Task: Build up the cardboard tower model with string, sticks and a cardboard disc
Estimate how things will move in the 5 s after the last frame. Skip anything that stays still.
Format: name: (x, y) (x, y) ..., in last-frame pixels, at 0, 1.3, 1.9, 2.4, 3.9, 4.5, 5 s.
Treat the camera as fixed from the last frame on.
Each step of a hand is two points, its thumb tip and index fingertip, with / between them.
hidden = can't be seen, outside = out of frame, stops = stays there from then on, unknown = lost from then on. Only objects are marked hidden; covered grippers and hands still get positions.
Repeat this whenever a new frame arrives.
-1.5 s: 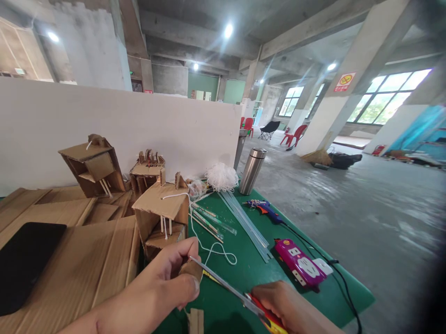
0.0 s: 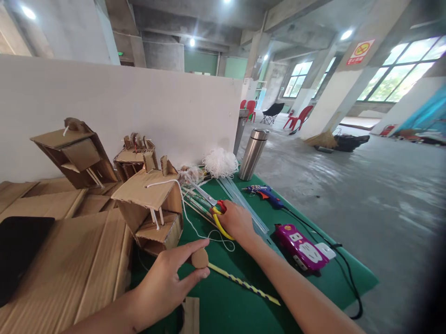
scissors with red and yellow handles: (217, 208) (215, 205) (215, 205) (215, 205) (216, 205) (230, 194) (219, 207)
small cardboard disc: (199, 259) hidden (148, 159) (151, 163) (138, 145) (210, 301) (207, 301)
left hand: (208, 268)/(211, 243) (138, 189)/(155, 166) (149, 168)/(162, 149) (148, 171)/(162, 153) (146, 153)/(153, 130) outside/(211, 295) (202, 322)/(201, 303)
right hand: (213, 208)/(221, 211) (219, 211)/(221, 206) (219, 211)/(221, 208) (219, 211)/(221, 208) (219, 210)/(221, 207) (223, 200)/(231, 193) (219, 214)/(225, 206)

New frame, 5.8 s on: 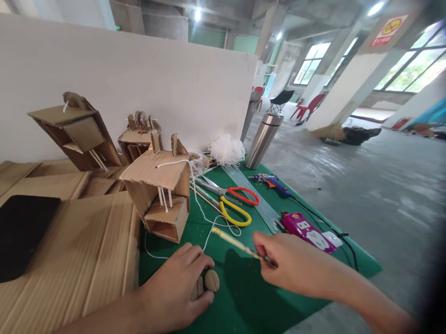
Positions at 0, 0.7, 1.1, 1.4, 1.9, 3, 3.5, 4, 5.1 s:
small cardboard disc: (212, 280) (204, 269) (205, 270) (205, 269) (205, 269) (204, 266) (205, 269) stops
yellow pencil with purple spots: (242, 247) (248, 234) (248, 237) (248, 236) (247, 236) (283, 253) (248, 233) stops
left hand: (206, 297)/(214, 273) (198, 280)/(202, 272) (198, 279)/(202, 270) (197, 279)/(201, 269) (197, 278)/(200, 269) (193, 275)/(204, 270) (197, 280)/(201, 271) stops
right hand: (268, 264)/(269, 264) (218, 223)/(214, 259) (199, 243)/(218, 258) (204, 243)/(223, 255) (205, 245)/(223, 257) (225, 215)/(223, 236) (201, 243)/(223, 258) (202, 244)/(221, 258) (203, 247)/(221, 258)

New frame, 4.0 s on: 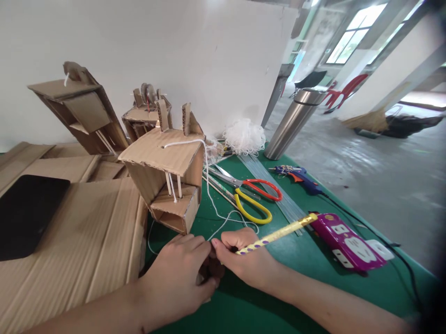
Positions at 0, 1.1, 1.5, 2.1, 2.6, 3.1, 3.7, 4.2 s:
small cardboard disc: (215, 268) (216, 269) (221, 270) (223, 278) (221, 270) stops
yellow pencil with purple spots: (270, 238) (268, 237) (273, 217) (221, 220) (222, 228) stops
pair of wooden chopsticks: (221, 186) (221, 186) (221, 186) (221, 186) (224, 186) (233, 160) (366, 193) hidden
clear plastic wrapper with green print: hidden hidden hidden hidden hidden (259, 177) (324, 214) (221, 247)
left hand: (205, 278)/(209, 269) (206, 277)/(207, 268) (214, 281)/(221, 269) (213, 294)/(219, 279) (208, 291)/(220, 262) (210, 290)/(220, 261) (226, 296)/(222, 232) (211, 285)/(207, 285)
right hand: (213, 241)/(235, 260) (214, 244)/(236, 259) (223, 220)/(238, 244) (226, 217)/(225, 219) (229, 194)/(232, 198) (233, 168)/(236, 173) (438, 92)/(436, 93) (284, 120)/(278, 173)

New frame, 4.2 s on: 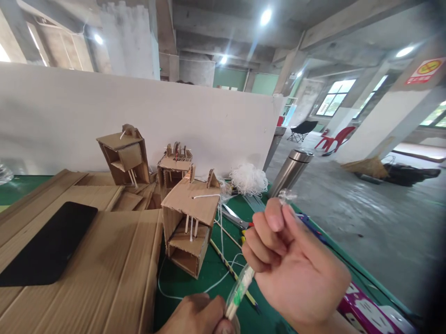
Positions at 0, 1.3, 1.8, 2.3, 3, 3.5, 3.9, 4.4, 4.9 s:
pair of wooden chopsticks: (249, 271) (263, 277) (275, 284) (310, 232) (255, 246) (247, 252) (241, 270) (228, 251) (228, 251)
clear plastic wrapper with green print: (241, 288) hidden (239, 304) (254, 320) (234, 327) (230, 307) (216, 271) (217, 264) (224, 281)
left hand: (230, 328)/outside (226, 322)/(235, 311) (235, 313)/(220, 314) (240, 331)/outside (232, 331)/outside (227, 333)/(242, 308) (225, 292)/(228, 265) (235, 304)/(224, 260) (228, 280)/(230, 306)

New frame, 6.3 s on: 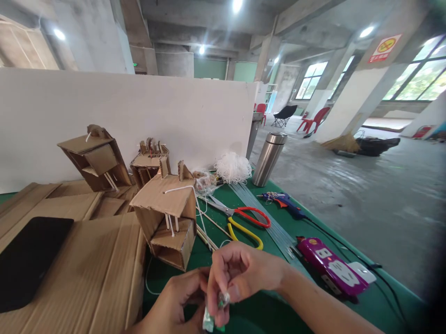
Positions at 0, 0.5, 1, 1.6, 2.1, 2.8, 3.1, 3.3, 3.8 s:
clear plastic wrapper with green print: (215, 311) (196, 279) (197, 291) (201, 272) (204, 285) (204, 270) (199, 269) (200, 276) (203, 279)
left hand: (225, 307)/(222, 313) (201, 279)/(199, 282) (213, 289)/(202, 264) (200, 285)/(199, 253) (198, 273)/(195, 276) (196, 276)/(202, 268) (197, 276)/(197, 281) (198, 275)/(192, 284) unknown
right hand: (233, 304)/(227, 295) (203, 280)/(204, 276) (208, 295)/(203, 297) (216, 267)/(205, 276) (203, 298)/(212, 271) (202, 272)/(203, 271) (205, 270)/(194, 271) (211, 275)/(190, 276) (206, 281)/(197, 276)

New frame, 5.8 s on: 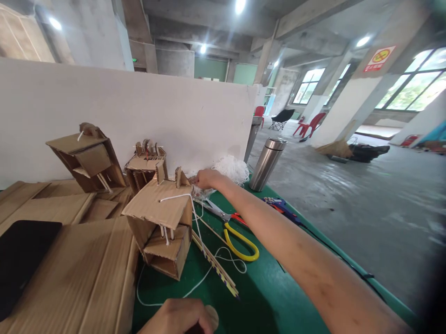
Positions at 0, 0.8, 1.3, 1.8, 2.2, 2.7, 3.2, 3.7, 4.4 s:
small cardboard disc: (211, 317) (211, 317) (211, 317) (211, 317) (211, 317) (209, 326) (212, 323) (212, 321) outside
pair of wooden chopsticks: (216, 262) (216, 262) (216, 262) (216, 262) (215, 265) (215, 263) (216, 269) (218, 271) hidden
clear plastic wrapper with green print: (197, 182) (201, 191) (204, 193) stops
right hand: (194, 184)/(196, 180) (192, 179)/(192, 172) (194, 179)/(195, 176) (209, 231)/(220, 247) (207, 249)/(213, 257) (208, 251)/(212, 257) (205, 254)/(210, 257) (209, 253)/(210, 256) (237, 222)/(232, 213)

